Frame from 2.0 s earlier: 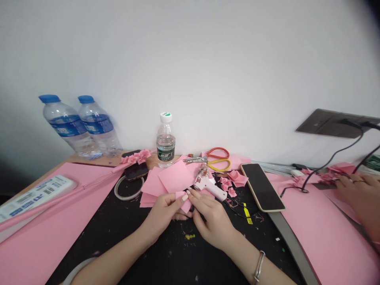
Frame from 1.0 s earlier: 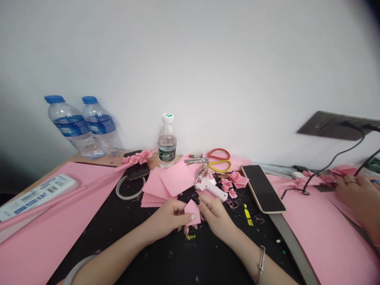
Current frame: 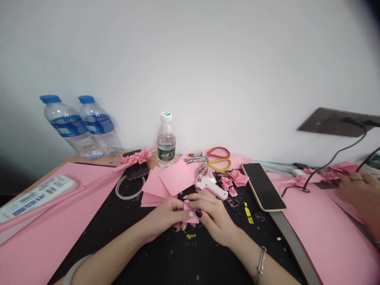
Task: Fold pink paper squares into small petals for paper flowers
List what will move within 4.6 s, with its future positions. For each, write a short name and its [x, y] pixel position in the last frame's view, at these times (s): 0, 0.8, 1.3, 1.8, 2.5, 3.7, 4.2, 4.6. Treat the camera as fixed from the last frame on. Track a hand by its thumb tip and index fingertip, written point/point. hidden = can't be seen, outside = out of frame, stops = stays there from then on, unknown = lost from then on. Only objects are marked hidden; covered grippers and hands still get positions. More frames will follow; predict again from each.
small folded pink paper petal: [191, 214] [193, 216] [191, 207] [191, 207] [186, 200] [192, 205] [192, 201] [192, 202]
left hand: [196, 211]/[189, 223] [195, 216]/[188, 229] [196, 206]/[194, 218] [197, 208]/[197, 216] [196, 204]/[195, 209] [192, 204]/[193, 203] [191, 200]/[194, 199] [192, 204]/[193, 201]
right hand: [198, 212]/[186, 209] [195, 207]/[202, 217] [193, 201]/[191, 199] [194, 202]/[194, 206] [198, 207]/[187, 196] [200, 199]/[201, 205] [198, 198]/[197, 203] [197, 200]/[194, 203]

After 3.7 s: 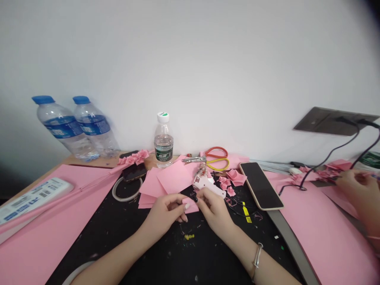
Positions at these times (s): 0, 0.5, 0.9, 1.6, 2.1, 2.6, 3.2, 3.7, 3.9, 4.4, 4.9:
small folded pink paper petal: [190, 206] [190, 202] [190, 202] [188, 205] [188, 202] [189, 197] [186, 199] [186, 199] [187, 202] [188, 207] [188, 212]
left hand: [190, 204]/[191, 203] [189, 200]/[192, 199] [190, 205]/[191, 201] [187, 203]/[187, 205] [186, 200]/[187, 203] [185, 198]/[185, 200] [181, 199]/[181, 202] [182, 203]/[182, 205] [184, 205]/[183, 206] [183, 209]/[185, 211] [183, 218]/[185, 218]
right hand: [198, 199]/[199, 206] [196, 199]/[194, 203] [195, 200]/[192, 203] [195, 202]/[189, 207] [195, 201]/[192, 199] [197, 201]/[191, 203] [195, 206]/[188, 203] [195, 206]/[188, 205] [194, 205]/[188, 206] [194, 210]/[189, 213] [194, 214]/[190, 221]

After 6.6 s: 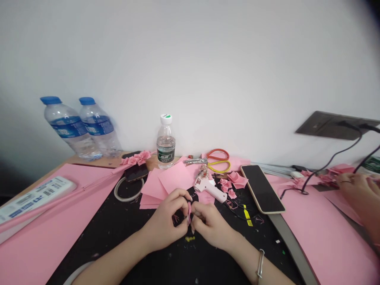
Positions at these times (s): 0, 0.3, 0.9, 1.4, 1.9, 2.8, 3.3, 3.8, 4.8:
left hand: [185, 218]/[186, 220] [185, 213]/[187, 216] [186, 212]/[187, 218] [187, 214]/[182, 223] [184, 216]/[180, 222] [183, 217]/[179, 222] [184, 215]/[182, 224] [190, 208]/[188, 219] [195, 214]/[188, 221]
right hand: [196, 220]/[193, 224] [196, 217]/[194, 223] [196, 217]/[199, 222] [196, 219]/[200, 222] [196, 219]/[199, 222] [196, 222]/[198, 224] [195, 220]/[198, 224] [195, 212]/[193, 217] [191, 214]/[189, 219]

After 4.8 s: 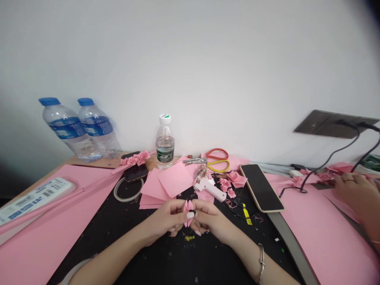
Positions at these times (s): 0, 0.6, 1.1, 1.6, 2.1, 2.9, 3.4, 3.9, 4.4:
small folded pink paper petal: [189, 213] [187, 217] [187, 214] [186, 213] [188, 214] [189, 214] [190, 215] [190, 218] [189, 221]
left hand: [194, 213]/[187, 220] [196, 214]/[188, 223] [192, 206]/[189, 219] [192, 204]/[188, 218] [191, 204]/[187, 218] [194, 207]/[189, 221] [195, 208]/[192, 221] [193, 207]/[192, 223] [191, 207]/[190, 225]
right hand: [190, 213]/[189, 218] [188, 218]/[189, 222] [191, 213]/[186, 214] [190, 215]/[187, 216] [187, 209]/[188, 225] [188, 210]/[190, 226] [191, 207]/[192, 226] [191, 208]/[197, 223] [190, 209]/[188, 225]

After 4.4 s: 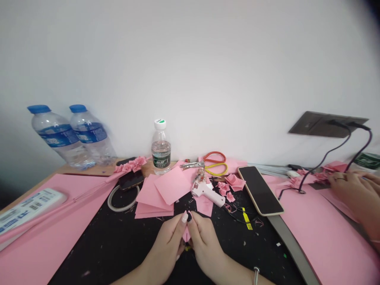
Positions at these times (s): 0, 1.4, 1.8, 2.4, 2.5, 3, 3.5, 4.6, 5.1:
small folded pink paper petal: [186, 230] [184, 219] [185, 222] [188, 224] [188, 224] [190, 215] [189, 216] [185, 208] [188, 205]
left hand: [188, 214]/[188, 234] [185, 208]/[181, 226] [187, 210]/[181, 227] [190, 214]/[185, 231] [190, 216]/[185, 232] [185, 209]/[187, 235] [187, 212]/[183, 224] [186, 208]/[182, 221] [180, 211]/[187, 216]
right hand: [187, 217]/[186, 234] [192, 214]/[184, 208] [192, 215]/[191, 225] [191, 215]/[198, 227] [191, 215]/[198, 228] [195, 212]/[201, 222] [194, 213]/[201, 223] [194, 208]/[191, 214] [194, 212]/[188, 205]

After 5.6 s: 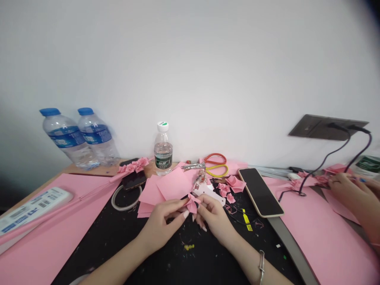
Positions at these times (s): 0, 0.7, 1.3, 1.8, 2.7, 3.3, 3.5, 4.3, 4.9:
small folded pink paper petal: [192, 204] [187, 207] [187, 209] [186, 209] [186, 211] [185, 210] [185, 209] [187, 214] [190, 217]
left hand: [187, 210]/[193, 203] [186, 207]/[188, 208] [189, 210]/[192, 208] [190, 211]/[195, 205] [189, 210]/[195, 203] [186, 202]/[195, 204] [187, 203]/[195, 204] [193, 218]/[189, 210] [194, 225]/[191, 213]
right hand: [195, 202]/[195, 210] [195, 210]/[192, 216] [197, 209]/[196, 208] [194, 216]/[188, 213] [194, 218]/[186, 214] [195, 217]/[187, 214] [195, 215]/[187, 212] [195, 206]/[199, 213] [194, 204]/[199, 212]

